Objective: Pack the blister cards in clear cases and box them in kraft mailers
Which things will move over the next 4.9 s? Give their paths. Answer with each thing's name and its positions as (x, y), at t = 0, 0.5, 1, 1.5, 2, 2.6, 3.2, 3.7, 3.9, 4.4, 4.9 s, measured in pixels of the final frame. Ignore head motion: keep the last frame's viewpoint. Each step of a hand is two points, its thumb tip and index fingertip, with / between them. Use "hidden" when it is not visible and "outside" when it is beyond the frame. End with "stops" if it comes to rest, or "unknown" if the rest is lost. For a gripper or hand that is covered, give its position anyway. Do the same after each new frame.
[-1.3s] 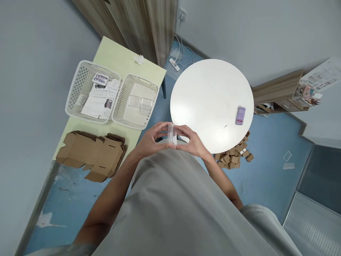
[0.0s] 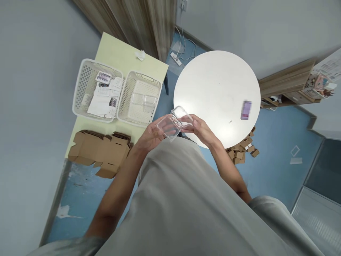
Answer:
clear hinged plastic case: (175, 122) (183, 112) (198, 110) (187, 109) stops
pink blister card: hidden hidden hidden hidden hidden hidden hidden (101, 84) (142, 98) (186, 111) (194, 117)
left hand: (166, 131)/(173, 116) (175, 120)/(177, 109) (203, 121)/(203, 110) (183, 114)/(179, 108) (157, 113)/(154, 107) (110, 101)/(102, 94) (121, 86)/(113, 85) (103, 84)/(104, 82) (134, 98)/(137, 98) (180, 111)/(178, 111) (198, 118)/(194, 117)
right hand: (190, 121)/(182, 120) (190, 111)/(186, 113) (197, 105)/(190, 111) (192, 106)/(190, 108) (193, 108)/(192, 110) (162, 110)/(165, 111) (160, 112)/(162, 115) (160, 109)/(161, 112) (165, 103)/(164, 111) (191, 112)/(189, 116) (196, 113)/(192, 116)

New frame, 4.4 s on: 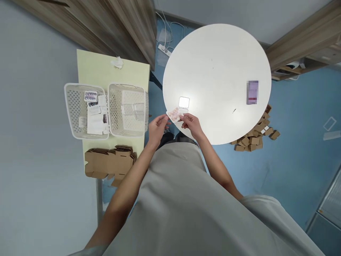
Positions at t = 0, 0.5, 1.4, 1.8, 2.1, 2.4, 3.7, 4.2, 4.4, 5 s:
clear hinged plastic case: (183, 106) (183, 106) (183, 106) (183, 106) (183, 106) (183, 108) (175, 121) (176, 120) (176, 121) (177, 118)
pink blister card: (175, 114) (187, 118) (183, 117) (183, 113) (182, 113) (182, 113) (174, 121) (175, 121) (176, 122) (177, 117)
left hand: (167, 116)/(167, 115) (189, 119)/(185, 118) (179, 119)/(177, 117) (178, 116)/(178, 113) (175, 114)/(174, 110) (176, 112)/(175, 106) (171, 120)/(168, 109) (172, 121)/(170, 119) stops
right hand: (179, 115)/(180, 118) (186, 113)/(185, 117) (185, 120)/(186, 123) (185, 116)/(185, 120) (184, 118)/(184, 121) (187, 112)/(187, 110) (179, 122)/(182, 109) (178, 124)/(181, 124) (178, 125)/(181, 127) (179, 122)/(181, 124)

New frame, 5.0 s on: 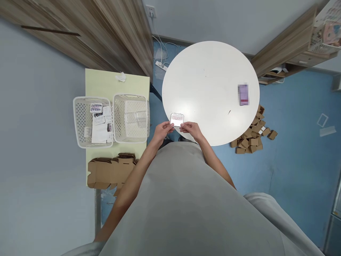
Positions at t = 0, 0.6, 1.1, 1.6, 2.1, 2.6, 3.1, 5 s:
clear hinged plastic case: (177, 119) (180, 115) stops
pink blister card: (177, 119) (180, 115) stops
white foam wrapping sheet: hidden hidden hidden hidden hidden (125, 199) (125, 199) (137, 178)
left hand: (175, 123)/(172, 123) (169, 125)/(168, 124) (166, 136)/(166, 135) (161, 141)/(161, 138) (136, 175)/(132, 172) (140, 183)/(138, 178) (144, 199)/(143, 195) (150, 207)/(153, 203)
right hand: (179, 123)/(181, 126) (180, 117)/(183, 121) (181, 115)/(182, 117) (182, 126)/(184, 127) (155, 159)/(157, 158) (151, 177)/(155, 175) (150, 191)/(153, 189) (142, 178)/(143, 177)

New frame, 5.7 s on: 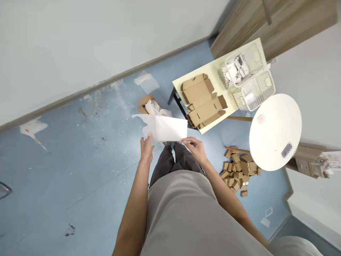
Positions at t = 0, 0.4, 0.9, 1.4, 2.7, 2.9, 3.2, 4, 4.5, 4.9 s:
clear hinged plastic case: (261, 119) (261, 119) (261, 119) (261, 119) (261, 119) (261, 119) (261, 119) (261, 119) (261, 133) (260, 133)
pink blister card: (261, 119) (261, 119) (261, 119) (261, 119) (261, 119) (261, 119) (261, 119) (261, 119) (261, 133) (260, 133)
white foam wrapping sheet: (164, 128) (218, 131) (264, 149) (280, 141) (282, 128) (276, 124) (267, 123) (273, 127) (275, 128) (282, 128)
left hand: (151, 133)/(146, 133) (202, 122)/(197, 117) (277, 141)/(271, 138) (288, 135)/(284, 137) (291, 120)/(287, 120) (285, 115)/(283, 113) (277, 115)/(276, 112) (256, 121)/(260, 115) (256, 135)/(260, 131) (255, 134)/(260, 131)
right hand: (184, 141)/(181, 142) (237, 155)/(234, 153) (274, 159)/(267, 156) (287, 147)/(277, 145) (276, 141)/(268, 140) (269, 141)/(261, 141) (262, 141)/(253, 141) (261, 141)/(256, 143) (263, 146)/(258, 147) (270, 142)/(264, 141)

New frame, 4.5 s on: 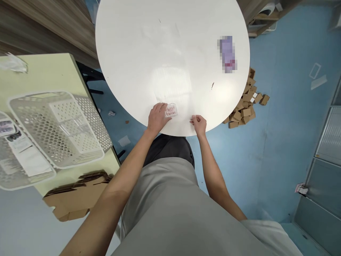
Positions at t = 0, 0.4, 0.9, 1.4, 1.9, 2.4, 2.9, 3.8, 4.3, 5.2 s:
white foam wrapping sheet: (172, 80) (171, 80) (165, 75) (162, 78) (167, 81) (170, 83) (168, 83) (167, 82) (164, 76) (166, 79)
left hand: (171, 118)/(170, 104) (170, 118)/(169, 104) (165, 112)/(163, 112) (162, 112)/(162, 113) (159, 110)/(157, 110) (163, 113)/(162, 114) (160, 115)/(159, 109) (168, 115)/(166, 108) (163, 102)/(162, 109) (165, 109)/(167, 98)
right hand: (193, 113)/(192, 118) (184, 118)/(181, 119) (167, 123)/(164, 124) (168, 117)/(170, 115) (169, 108)/(172, 110) (172, 113)/(177, 108) (178, 121)/(165, 110) (173, 112)/(170, 110) (170, 101)/(175, 98) (169, 109)/(167, 99)

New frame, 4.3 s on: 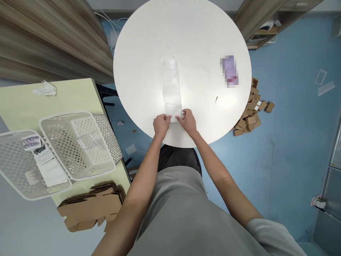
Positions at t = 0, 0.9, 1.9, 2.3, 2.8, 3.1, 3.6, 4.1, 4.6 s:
white foam wrapping sheet: (172, 92) (171, 95) (177, 88) (175, 92) (176, 88) (177, 88) (176, 91) (172, 90) (144, 79)
left hand: (171, 116)/(169, 122) (172, 122)/(174, 112) (169, 113)/(175, 103) (171, 115)/(173, 110) (171, 97)/(168, 100) (174, 106)/(179, 98) (172, 103)/(173, 99) (170, 96)/(166, 94) (146, 90)/(144, 90)
right hand: (177, 114)/(181, 111) (175, 122)/(174, 113) (174, 113)/(173, 105) (176, 116)/(174, 110) (177, 100)/(177, 95) (177, 105)/(175, 98) (177, 102)/(177, 99) (178, 91)/(175, 90) (156, 86)/(155, 85)

